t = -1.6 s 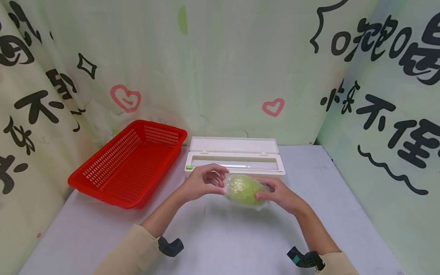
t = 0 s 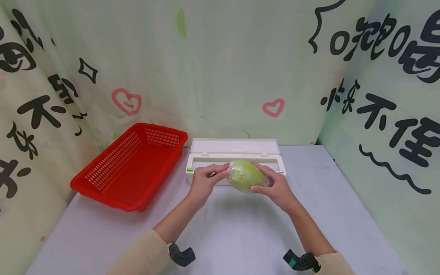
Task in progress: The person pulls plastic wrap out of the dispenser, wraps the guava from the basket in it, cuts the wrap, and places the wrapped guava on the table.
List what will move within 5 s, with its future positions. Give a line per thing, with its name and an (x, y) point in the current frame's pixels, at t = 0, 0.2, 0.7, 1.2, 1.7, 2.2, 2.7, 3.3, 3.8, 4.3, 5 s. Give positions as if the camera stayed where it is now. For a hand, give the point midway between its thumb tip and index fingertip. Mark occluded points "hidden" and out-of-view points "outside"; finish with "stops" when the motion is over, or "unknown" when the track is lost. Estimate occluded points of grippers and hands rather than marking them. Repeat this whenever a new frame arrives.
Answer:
green guava in plastic wrap: (246, 176) (242, 174) (233, 181) (236, 182) (235, 183) (231, 178) (233, 175) (234, 179) (231, 185) (234, 181) (233, 187)
left hand: (235, 167) (234, 158) (231, 160) (242, 169) (244, 180) (240, 176) (236, 172) (242, 167) (248, 172) (253, 170) (242, 169)
right hand: (255, 173) (250, 173) (239, 179) (243, 181) (243, 183) (251, 172) (246, 177) (241, 182) (237, 188) (238, 183) (239, 183)

